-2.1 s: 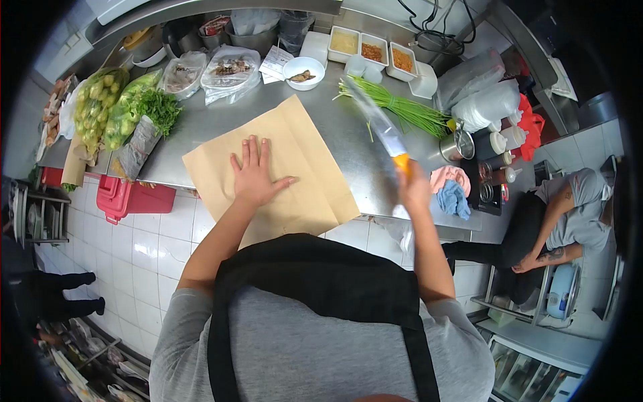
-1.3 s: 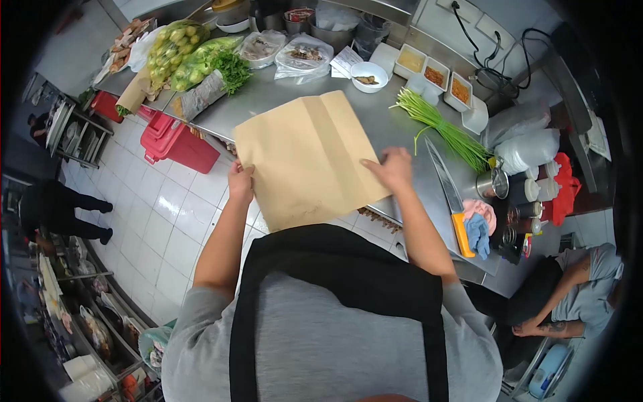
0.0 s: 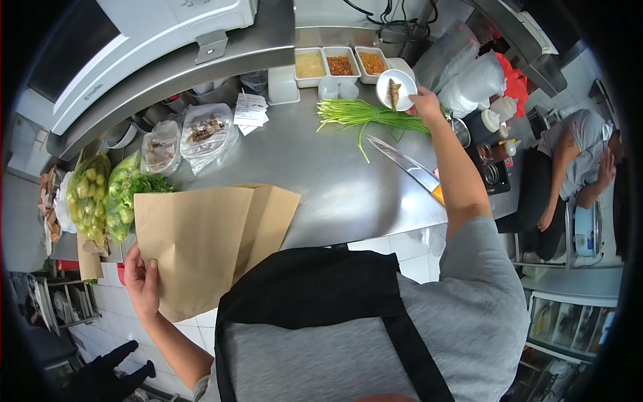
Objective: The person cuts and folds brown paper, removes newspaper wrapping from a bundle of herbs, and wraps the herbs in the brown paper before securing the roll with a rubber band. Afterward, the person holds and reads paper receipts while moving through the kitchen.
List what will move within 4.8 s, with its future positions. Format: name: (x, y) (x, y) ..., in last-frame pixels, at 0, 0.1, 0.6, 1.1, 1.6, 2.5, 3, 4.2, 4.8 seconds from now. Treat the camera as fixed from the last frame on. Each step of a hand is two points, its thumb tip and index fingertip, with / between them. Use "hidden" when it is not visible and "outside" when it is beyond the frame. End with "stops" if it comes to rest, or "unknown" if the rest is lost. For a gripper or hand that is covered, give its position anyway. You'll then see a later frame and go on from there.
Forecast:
brown paper sheet: (209, 246) (214, 249) (223, 259) (223, 254) (226, 254) (229, 253) (231, 256) (264, 205) (260, 209)
small white bowl with food: (396, 90) (405, 92) (412, 96) (408, 101) stops
left hand: (152, 262)/(142, 241) (159, 267)/(148, 246) (177, 288)/(160, 267) (176, 282)/(160, 260) (176, 274)/(161, 252) (181, 266)/(167, 247) (180, 265)/(167, 247) (206, 211)/(183, 203) (320, 197)/(295, 181)
right hand: (409, 95)/(407, 91) (416, 97)/(414, 93) (424, 97)/(420, 100) (419, 106)/(415, 107) (410, 70)/(398, 57) (395, 69)/(392, 56) (383, 60)/(381, 46) (317, 179)/(311, 171) (314, 176)/(311, 176)

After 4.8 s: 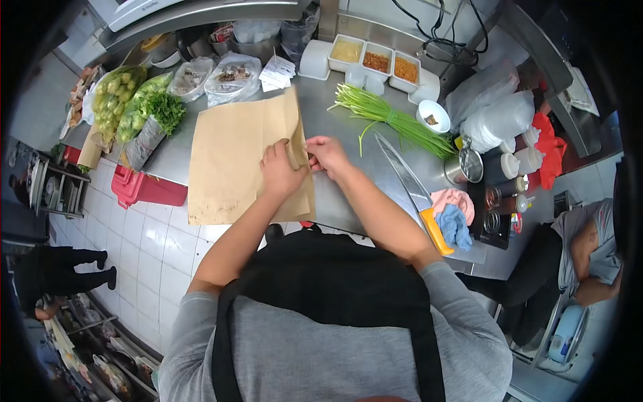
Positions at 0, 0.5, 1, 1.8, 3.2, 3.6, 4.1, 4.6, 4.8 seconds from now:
brown paper sheet: (249, 161) (295, 121) (347, 128) stops
bunch of leafy herbs: (161, 115) (161, 115) (161, 115) (162, 117) (186, 108) (178, 106) (159, 125) (158, 95) (206, 90)
newspaper wrapping: (145, 143) (145, 143) (145, 143) (138, 142) (166, 151) (163, 146) (170, 143) (148, 138) (163, 149)
thin rubber band: hidden hidden hidden hidden (161, 154) (149, 177) (149, 184) (190, 136) hidden
left hand: (302, 165)/(285, 141) (194, 181)/(192, 160) (325, 239)/(332, 203) (159, 166)/(143, 145) (167, 137)/(174, 137) (152, 134)/(166, 130) (155, 130)/(165, 126) (127, 122)/(143, 115) (155, 140)/(180, 124)
right hand: (305, 145)/(303, 145) (408, 38)/(407, 39) (387, 40)/(390, 31) (368, 110)/(365, 82) (165, 157)/(164, 152) (157, 183)/(159, 178) (150, 190)/(155, 189) (192, 145)/(198, 151) (238, 248)/(246, 253)

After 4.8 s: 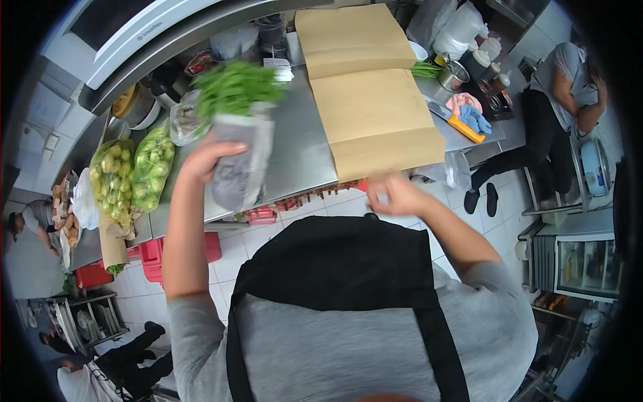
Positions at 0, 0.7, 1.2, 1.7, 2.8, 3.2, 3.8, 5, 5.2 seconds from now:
brown paper sheet: (366, 90) (366, 90) (366, 90) (377, 86) (345, 92) (345, 86) (352, 65) (366, 65) (366, 65)
bunch of leafy herbs: (239, 100) (421, 86) (442, 115) (367, 71) (314, 146) (306, 152) (320, 146) (393, 67) (391, 62)
newspaper wrapping: (241, 161) (412, 113) (435, 124) (411, 113) (370, 140) (360, 146) (377, 139) (408, 92) (399, 90)
left hand: (242, 145)/(250, 126) (411, 122)/(406, 104) (417, 141)/(410, 109) (382, 108)/(364, 92) (330, 130)/(324, 131) (332, 132)/(319, 142) (349, 128)/(337, 131) (400, 87)/(368, 78) (376, 81)/(371, 71)
right hand: (371, 203)/(380, 203) (504, 149)/(478, 124) (495, 113)/(473, 94) (419, 163)/(413, 137) (402, 61)/(402, 64) (387, 47)/(382, 47) (396, 7)/outside (398, 91)/(395, 86) (398, 87)/(392, 84)

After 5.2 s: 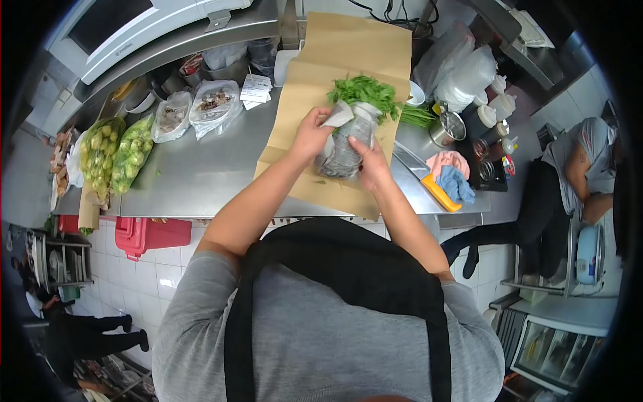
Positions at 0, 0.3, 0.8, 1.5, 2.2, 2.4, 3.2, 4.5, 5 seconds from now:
bunch of leafy herbs: (362, 104) (372, 110) (381, 128) (368, 148) (342, 165) (345, 160) (343, 161) (342, 168) (337, 168)
newspaper wrapping: (347, 141) (340, 140) (343, 140) (323, 145) (327, 137) (332, 119) (338, 125) (327, 131) (332, 116)
left hand: (334, 123)/(333, 111) (344, 108)/(346, 101) (284, 158)/(295, 134) (307, 150)/(307, 123) (304, 173)/(304, 127) (307, 164)/(308, 122) (291, 209)/(294, 203) (335, 172)/(337, 169) (325, 187)/(325, 187)
right hand: (353, 135)/(355, 129) (357, 129)/(350, 123) (363, 143)/(349, 132) (333, 163)/(330, 161) (349, 129)/(349, 130) (351, 102)/(351, 104) (346, 123)/(338, 115) (333, 146)/(332, 128) (338, 117)/(340, 106)

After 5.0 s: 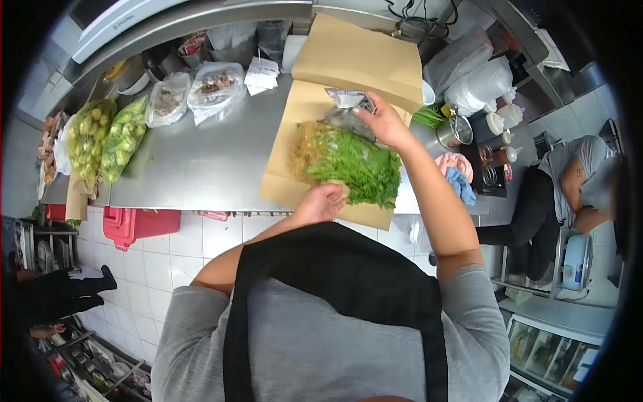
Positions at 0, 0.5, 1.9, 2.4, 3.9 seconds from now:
bunch of leafy herbs: (348, 164) (355, 162) (353, 152) (346, 153) (341, 158)
newspaper wrapping: (349, 111) (367, 99) (431, 154) (402, 166) (392, 109)
left hand: (336, 184)/(336, 183) (341, 170)/(343, 167) (343, 161)/(343, 165) (342, 167)/(342, 167) (341, 169)/(342, 166)
right hand: (355, 112)/(357, 100) (369, 74)/(364, 56) (402, 76)/(409, 70) (358, 113)/(354, 103) (437, 56)/(428, 41)

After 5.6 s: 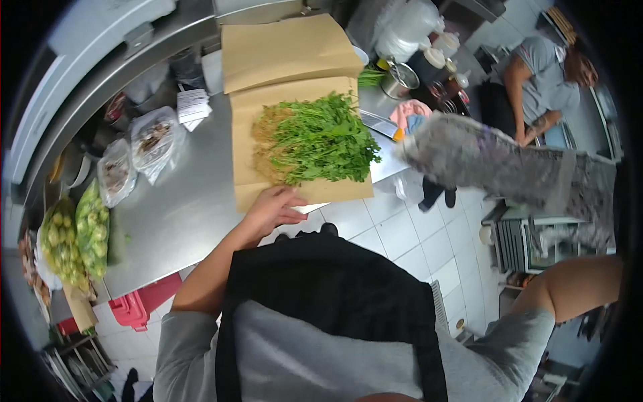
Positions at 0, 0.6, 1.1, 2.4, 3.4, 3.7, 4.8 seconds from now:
bunch of leafy herbs: (315, 141) (315, 141) (315, 141) (315, 141) (315, 141) (320, 148) (297, 174)
newspaper wrapping: (507, 169) (523, 235) (469, 206) hidden hidden hidden hidden
left hand: (297, 189)/(297, 194) (395, 262)/(428, 190) (466, 215)/(467, 200) outside (321, 250)/(324, 232) (322, 204)/(317, 180) (285, 234)/(291, 221)

